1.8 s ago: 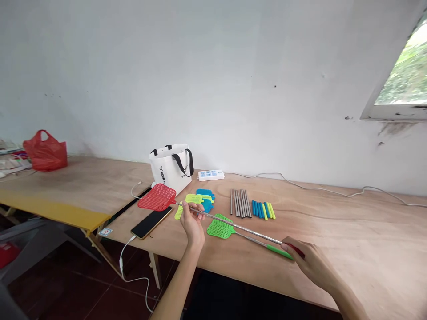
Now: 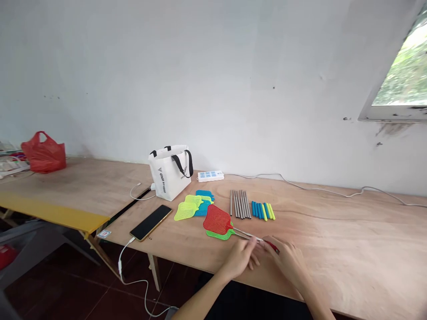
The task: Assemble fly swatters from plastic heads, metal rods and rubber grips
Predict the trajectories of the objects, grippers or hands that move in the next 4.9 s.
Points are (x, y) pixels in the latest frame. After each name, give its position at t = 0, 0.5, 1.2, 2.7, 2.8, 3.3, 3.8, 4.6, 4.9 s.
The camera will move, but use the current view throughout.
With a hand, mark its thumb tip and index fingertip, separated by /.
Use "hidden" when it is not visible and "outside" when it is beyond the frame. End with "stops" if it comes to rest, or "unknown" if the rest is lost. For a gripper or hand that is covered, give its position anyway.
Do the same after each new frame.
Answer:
red fly swatter: (239, 231) (247, 231) (244, 234) (243, 233) (243, 234) (242, 233) (243, 233) (246, 233) (248, 234)
green fly swatter: (242, 236) (242, 236) (245, 236) (247, 225) stops
left hand: (256, 236)/(263, 253) (246, 238)/(252, 229) (231, 237)/(247, 232) (234, 233)/(239, 234) (235, 233)/(240, 234) (235, 233)/(240, 229) (234, 233)/(241, 230) (240, 236)/(245, 235) (244, 239)/(247, 242)
right hand: (263, 241)/(263, 249) (265, 241)/(261, 239) (267, 241)/(261, 239) (265, 241)/(259, 237) (265, 241)/(259, 236) (268, 242)/(261, 235) stops

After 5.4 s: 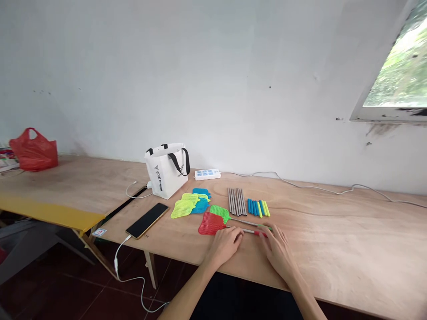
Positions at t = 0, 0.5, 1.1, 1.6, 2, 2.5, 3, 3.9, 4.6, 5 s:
right hand: (263, 236)/(258, 230) (256, 239)/(254, 243) (256, 240)/(253, 243) (258, 240)/(253, 242) (258, 240)/(253, 241) (258, 240)/(252, 242) (258, 240)/(253, 241) (260, 238)/(256, 232) stops

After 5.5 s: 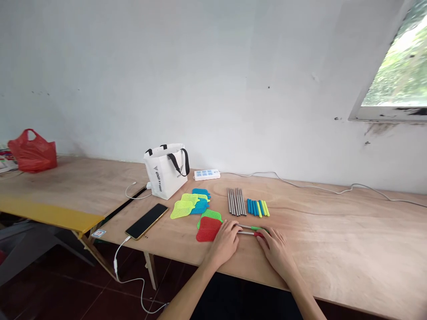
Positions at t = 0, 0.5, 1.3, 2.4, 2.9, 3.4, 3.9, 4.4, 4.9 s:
red fly swatter: (241, 233) (238, 234) (240, 218) (316, 227) stops
green fly swatter: (242, 227) (240, 232) (242, 218) (322, 225) stops
left hand: (234, 235)/(244, 233) (231, 236)/(243, 233) (236, 233)/(249, 236) (240, 238)/(249, 243) (189, 215)/(191, 203) (190, 216)/(189, 206) (191, 215)/(192, 205) (192, 215)/(191, 209) (191, 211)/(192, 206)
right hand: (259, 237)/(256, 232) (255, 241)/(253, 243) (255, 245)/(249, 229) (324, 238)/(324, 233) (328, 235)/(321, 231) (260, 241)/(255, 231) (257, 239)/(253, 227) (247, 224)/(244, 213) (247, 225)/(243, 216)

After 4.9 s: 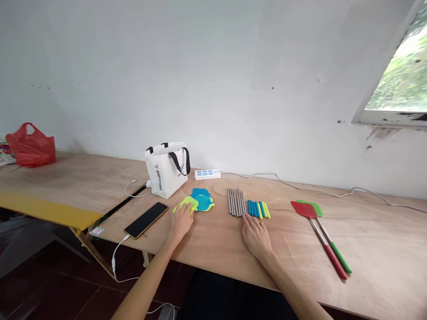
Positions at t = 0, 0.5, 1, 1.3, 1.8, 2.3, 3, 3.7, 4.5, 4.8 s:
stacked yellow swatter heads: (187, 205) (188, 206) (187, 209) (185, 210) (185, 210) (187, 209) (187, 210) (187, 209) (199, 215) (207, 230)
pair of metal rods: (243, 205) (249, 226) (250, 228) (257, 238) (258, 244) (239, 237) stops
left hand: (191, 211)/(192, 206) (191, 211)/(190, 208) (197, 212)/(191, 201) (193, 213)/(191, 205) (186, 214)/(194, 204) (194, 211)/(196, 205) (193, 215)/(189, 204) (183, 215)/(188, 207) (192, 223)/(201, 207) (208, 240)/(211, 222)
right hand: (246, 226)/(242, 217) (255, 255)/(248, 239) (248, 255)/(245, 236) (265, 271)/(258, 252) (281, 260)/(270, 251) (263, 251)/(248, 240) (263, 254)/(248, 240) (264, 255)/(249, 240) (263, 254)/(249, 240) (266, 256)/(249, 241)

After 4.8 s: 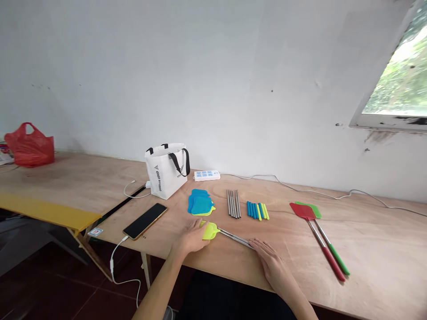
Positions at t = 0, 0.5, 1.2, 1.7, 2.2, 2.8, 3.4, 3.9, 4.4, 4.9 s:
stacked yellow swatter heads: (206, 231) (199, 227) (200, 227) (196, 229) stops
pair of metal rods: (238, 238) (240, 240) (241, 240) (242, 240) (242, 243) (245, 245) (245, 245) (245, 245) (242, 243) (237, 235)
yellow rubber grip: (266, 212) (266, 212) (266, 212) (266, 212) (266, 212) (266, 212) (265, 209) (268, 210) (276, 218) (268, 235)
yellow rubber grip: (264, 212) (264, 212) (264, 212) (264, 212) (264, 212) (264, 212) (263, 209) (265, 210) (274, 219) (267, 237)
left hand: (207, 241)/(210, 224) (210, 234)/(216, 224) (214, 224)/(216, 226) (228, 225)/(230, 225) (247, 247)/(254, 243) (248, 247)/(255, 244) (248, 248)/(255, 244) (248, 249)/(255, 244) (246, 245)/(251, 244) (237, 236)/(243, 235)
right hand: (265, 258)/(248, 243) (269, 261)/(250, 242) (269, 260)/(250, 242) (267, 257)/(249, 242) (264, 246)/(260, 231) (265, 220)/(262, 210) (268, 219)/(262, 211) (272, 217)/(267, 212) (280, 228)/(274, 218) (274, 248)/(264, 236)

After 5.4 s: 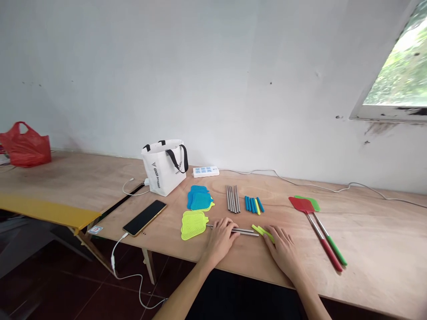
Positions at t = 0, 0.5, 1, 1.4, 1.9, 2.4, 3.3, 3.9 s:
yellow rubber grip: (260, 232) (259, 233) (261, 233) (261, 232) (264, 233) (257, 237) (259, 235) (254, 239)
left hand: (238, 231)/(238, 230) (239, 233)/(237, 232) (239, 233)/(238, 231) (239, 234)/(237, 233) (234, 230)/(235, 231) (237, 233)/(237, 233) (238, 233)/(239, 234) (244, 239)/(245, 239)
right hand: (266, 236)/(263, 229) (266, 236)/(263, 232) (270, 236)/(262, 231) (270, 236)/(262, 230) (271, 236)/(262, 229) (263, 240)/(254, 236) (265, 238)/(257, 233) (260, 242)/(252, 237)

